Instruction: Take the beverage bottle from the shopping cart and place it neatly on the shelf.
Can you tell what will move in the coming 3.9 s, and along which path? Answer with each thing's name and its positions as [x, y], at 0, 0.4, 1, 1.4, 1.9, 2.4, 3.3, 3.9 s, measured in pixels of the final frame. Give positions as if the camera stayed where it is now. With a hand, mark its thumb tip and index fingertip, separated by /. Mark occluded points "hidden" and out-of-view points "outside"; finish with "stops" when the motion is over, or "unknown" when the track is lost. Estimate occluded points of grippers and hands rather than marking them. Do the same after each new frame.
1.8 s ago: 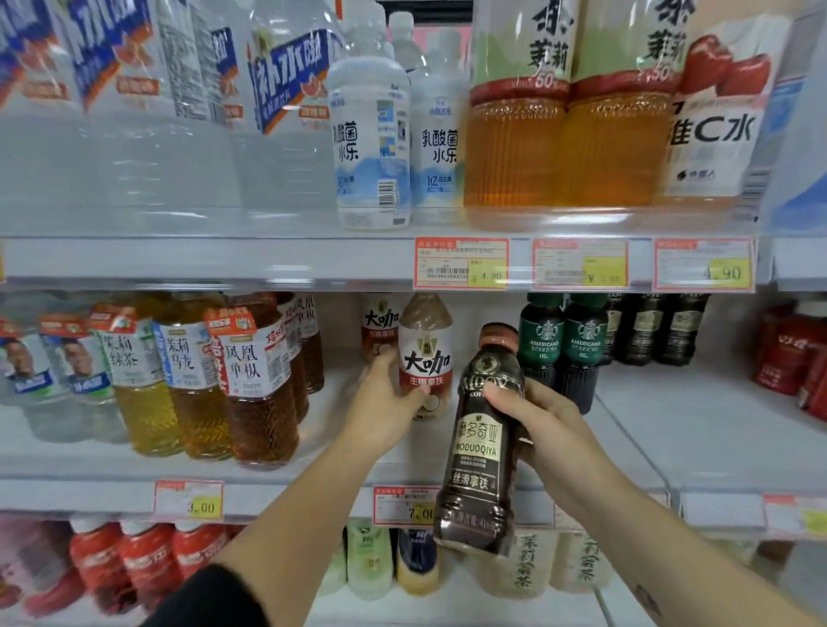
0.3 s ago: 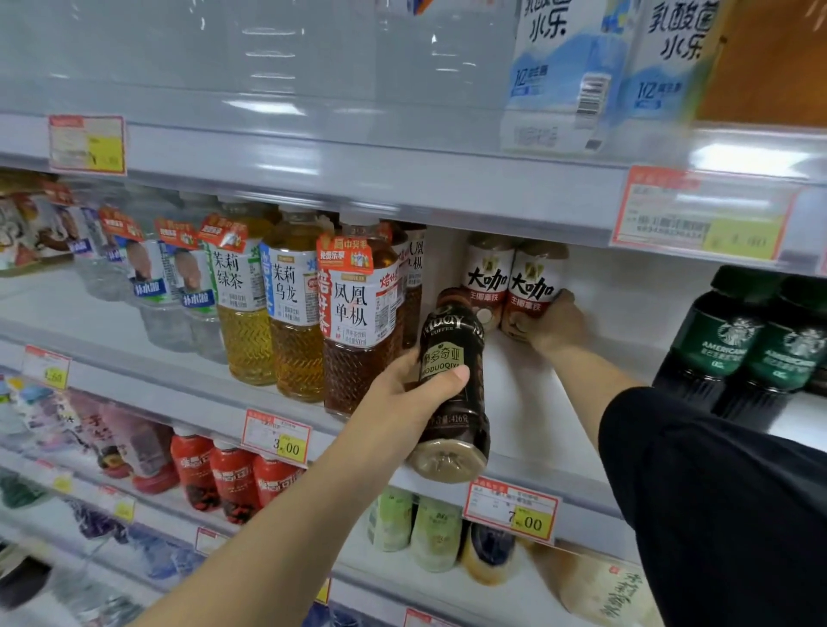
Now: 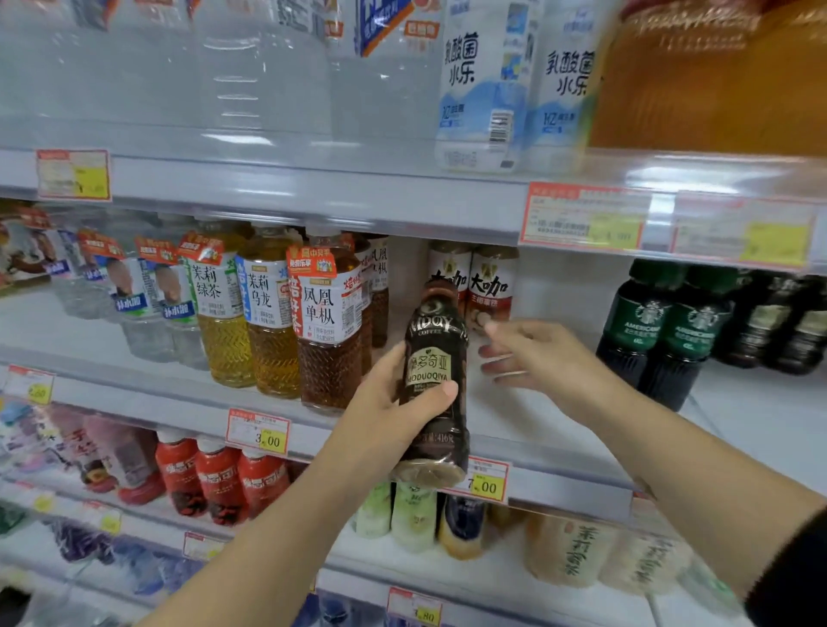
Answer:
dark brown coffee bottle: [434, 385] [770, 489] outside [770, 331] [746, 325] [786, 331] stops
left hand: [459, 377]/[449, 336] outside/[743, 383] [694, 475]/[674, 453] [695, 477]/[673, 453] [694, 478]/[679, 454] [696, 472]/[681, 441] outside outside
right hand: [482, 325]/[479, 334] [716, 468]/[692, 409] [812, 348]/[815, 336] [739, 350]/[779, 314] [718, 361]/[751, 345] [770, 377]/[778, 348] outside outside

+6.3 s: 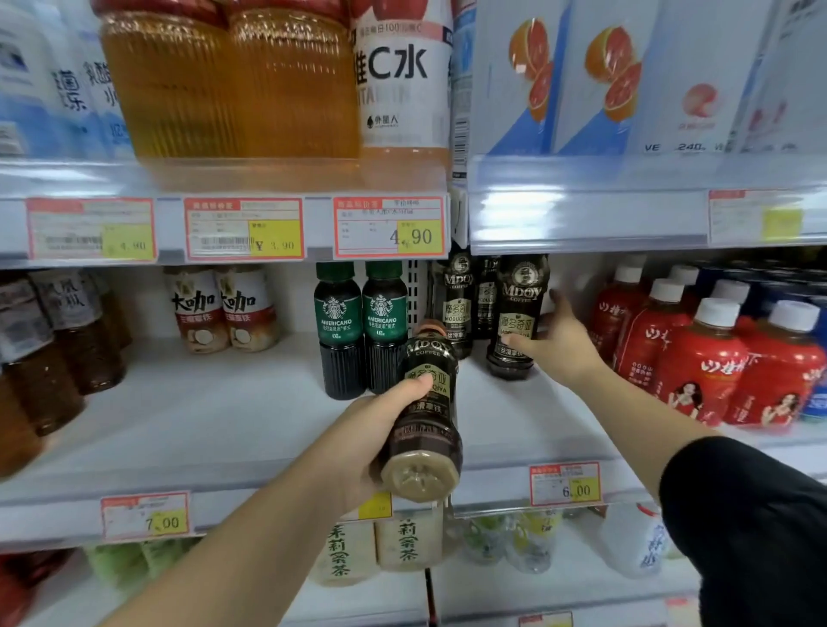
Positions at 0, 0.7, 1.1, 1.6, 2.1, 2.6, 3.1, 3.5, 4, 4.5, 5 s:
dark brown coffee bottle: [517, 314] [499, 306] stops
dark brown coffee bottle: [424, 411] [429, 412] [537, 370] [559, 322] [545, 312] [533, 309] stops
left hand: [440, 309]/[355, 289] [391, 355]/[428, 342] [558, 396]/[531, 339] [480, 366]/[472, 330] [487, 373]/[475, 329] [491, 366]/[478, 330] outside outside outside outside outside
right hand: [504, 338]/[546, 286] [494, 314]/[517, 293] [524, 371]/[516, 358] [543, 305]/[563, 303] [526, 348]/[554, 319] [530, 347]/[552, 320] outside outside outside outside outside

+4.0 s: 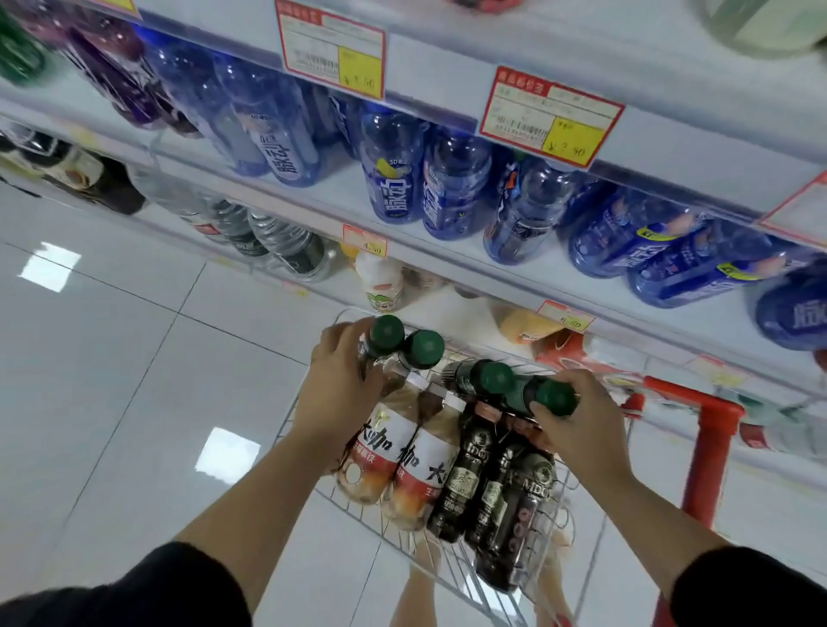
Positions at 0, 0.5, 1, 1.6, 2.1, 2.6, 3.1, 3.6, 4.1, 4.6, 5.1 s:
green-capped Starbucks bottle: [375, 346] [391, 349] hidden hidden hidden hidden hidden hidden hidden hidden hidden
green-capped Starbucks bottle: [532, 394] [603, 417] hidden hidden hidden hidden hidden hidden hidden hidden hidden
left hand: [374, 366]/[374, 318] [403, 355]/[399, 311] unknown
right hand: [531, 405]/[546, 384] [600, 408]/[635, 383] unknown

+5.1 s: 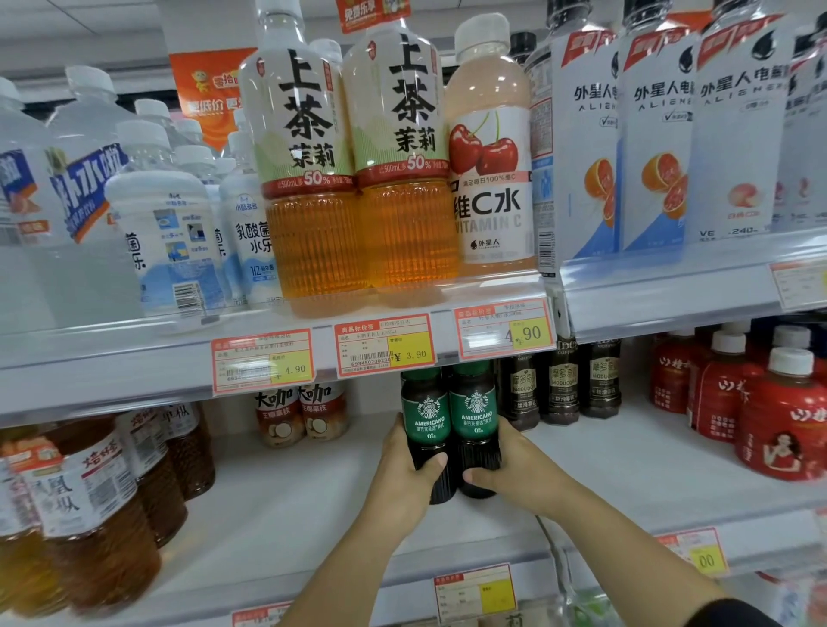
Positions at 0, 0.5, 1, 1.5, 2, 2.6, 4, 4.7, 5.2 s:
green-capped Starbucks bottle: [476, 427] [458, 422] [458, 422] [458, 422] [458, 422] [458, 422] [458, 422] [458, 422] hidden
green-capped Starbucks bottle: hidden hidden outside outside outside outside [490, 500] [486, 442] [481, 435]
left hand: [441, 455]/[433, 407] [386, 547]/[391, 489] outside outside outside outside outside outside outside/[405, 569]
right hand: [463, 472]/[463, 416] [439, 574]/[428, 541] outside outside outside outside [468, 454]/[516, 432] [456, 470]/[495, 403] [520, 519]/[514, 469]

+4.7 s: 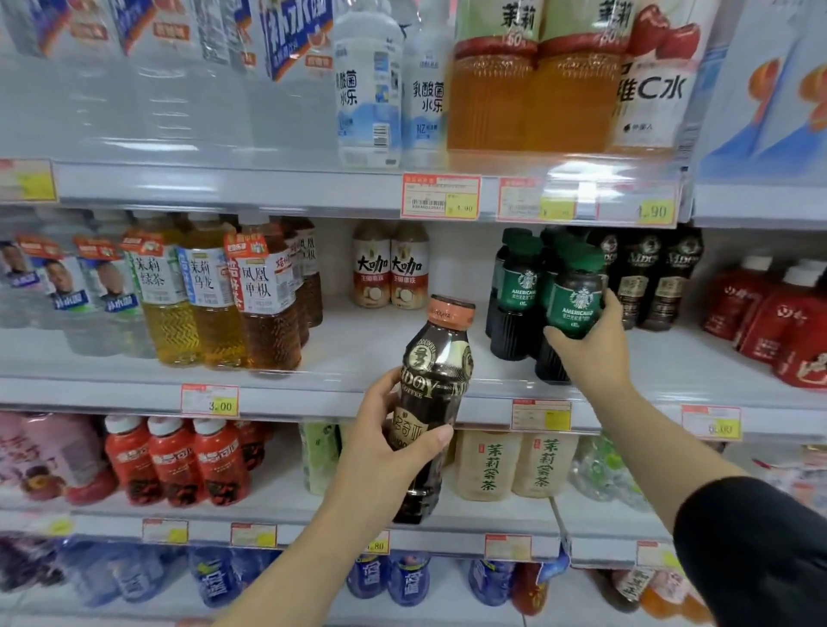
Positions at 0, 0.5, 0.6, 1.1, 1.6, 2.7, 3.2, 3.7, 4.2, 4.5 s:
dark brown coffee bottle: [426, 407] [557, 384] [616, 377] [702, 337] [633, 296] [611, 287] hidden hidden hidden hidden
left hand: [448, 429]/[416, 368] [574, 418]/[539, 351] [627, 420]/[600, 348] [628, 373]/[640, 360] [540, 384]/[545, 384] [537, 385]/[544, 382] [368, 576]/[381, 565] outside outside outside
right hand: [545, 328]/[588, 283] [622, 340]/[614, 317] [645, 382]/[623, 346] [706, 299]/[680, 313] [632, 282]/[636, 263] [607, 335]/[622, 297] [446, 595]/[439, 595] outside outside outside

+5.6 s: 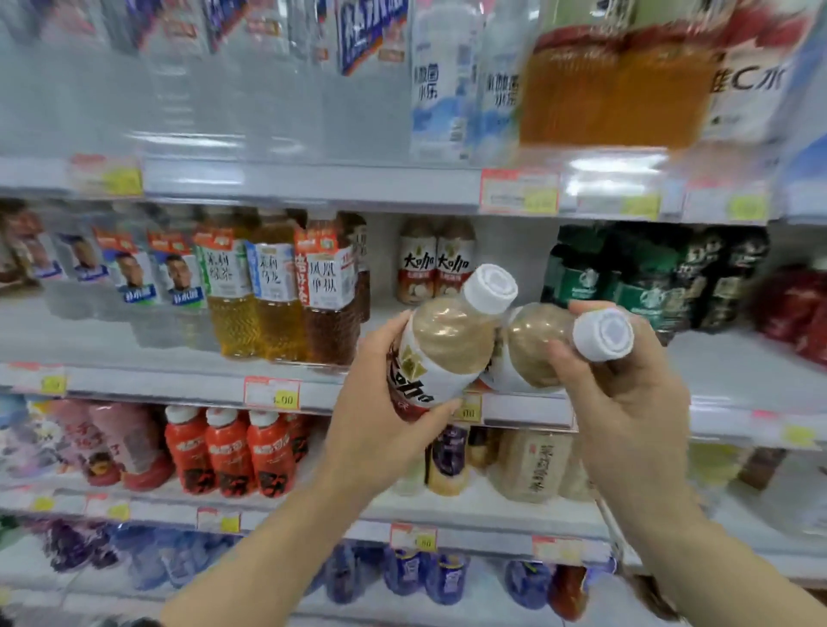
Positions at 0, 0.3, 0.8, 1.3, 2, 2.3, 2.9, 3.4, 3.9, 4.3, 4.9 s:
white-capped coconut latte bottle: [442, 346] [457, 303] [428, 296] [427, 298] [415, 277] [415, 278] [416, 264] hidden hidden hidden hidden
white-capped coconut latte bottle: [543, 346] [532, 301] [486, 295] [480, 297] [458, 280] [458, 281] [456, 265] hidden hidden hidden hidden
left hand: [459, 402]/[417, 312] [465, 341]/[438, 271] [460, 315]/[404, 265] [440, 333]/[416, 292] [427, 298]/[403, 275] [427, 297]/[401, 273] [435, 300]/[424, 273] outside/[296, 626] outside outside outside
right hand: [552, 341]/[566, 310] [532, 297]/[547, 272] [477, 233]/[487, 235] [475, 341]/[486, 311] [446, 306]/[469, 285] [447, 306]/[471, 286] [445, 313]/[457, 288] outside outside outside outside

